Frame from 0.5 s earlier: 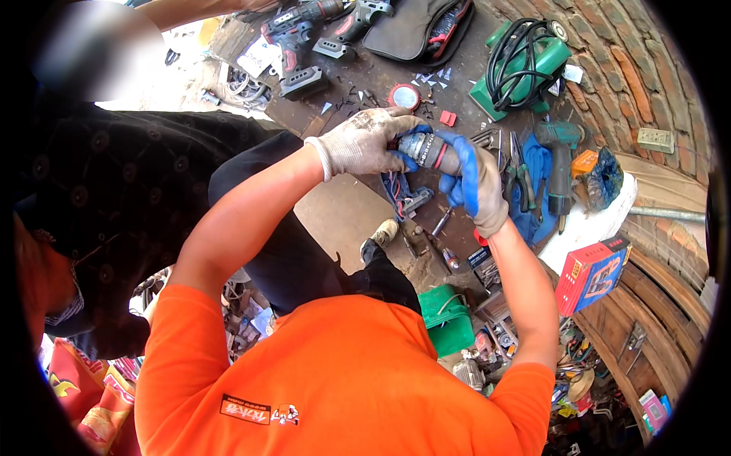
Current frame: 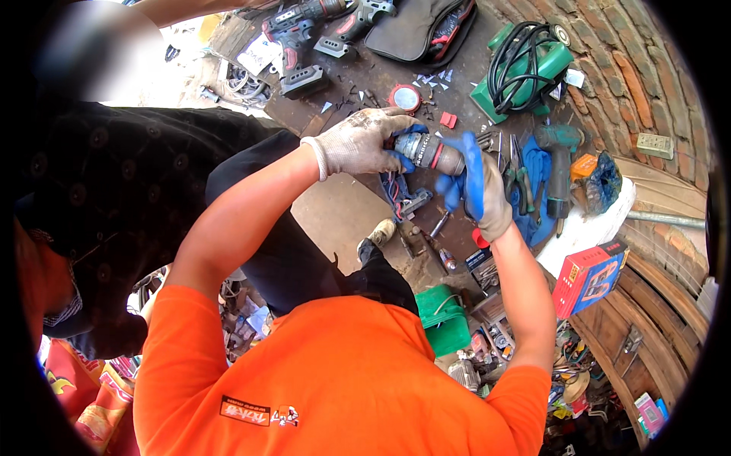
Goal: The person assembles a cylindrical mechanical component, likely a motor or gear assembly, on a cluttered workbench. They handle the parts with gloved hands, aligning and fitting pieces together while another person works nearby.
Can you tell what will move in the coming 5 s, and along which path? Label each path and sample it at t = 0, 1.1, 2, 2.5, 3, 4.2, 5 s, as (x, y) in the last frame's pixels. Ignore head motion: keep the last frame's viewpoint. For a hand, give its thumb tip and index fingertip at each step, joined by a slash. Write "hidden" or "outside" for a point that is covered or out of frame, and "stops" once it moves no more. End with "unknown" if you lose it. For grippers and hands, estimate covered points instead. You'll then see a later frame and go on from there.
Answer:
left hand: (396, 167)/(421, 126) (398, 169)/(424, 127) (394, 165)/(418, 123) (397, 168)/(425, 128) (395, 168)/(424, 127) (407, 162)/(416, 135) (409, 148)/(421, 126)
right hand: (465, 150)/(450, 132) (460, 140)/(439, 146) (448, 151)/(458, 117) (435, 178)/(458, 130) (433, 176)/(449, 129) (421, 184)/(419, 166) (422, 162)/(426, 170)

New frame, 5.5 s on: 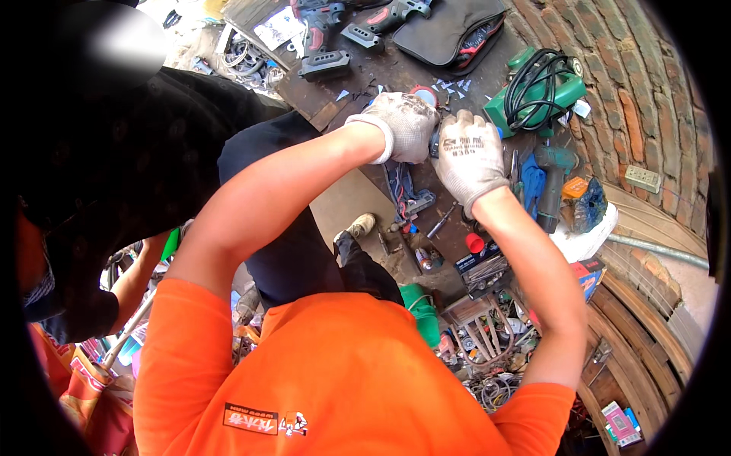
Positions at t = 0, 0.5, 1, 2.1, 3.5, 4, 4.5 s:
cylindrical drill gearbox and chuck assembly: (437, 141) hidden hidden (445, 151) (451, 161) stops
left hand: (412, 148)/(421, 132) (417, 151)/(423, 136) (419, 146)/(424, 131) (401, 160)/(429, 121) (414, 169)/(448, 131) (420, 172)/(453, 137) (421, 171)/(450, 134)
right hand: (444, 146)/(452, 133) (435, 164)/(429, 153) (440, 165)/(442, 150) (435, 179)/(452, 138) (459, 189)/(477, 154) (473, 187)/(473, 159) (476, 182)/(473, 156)

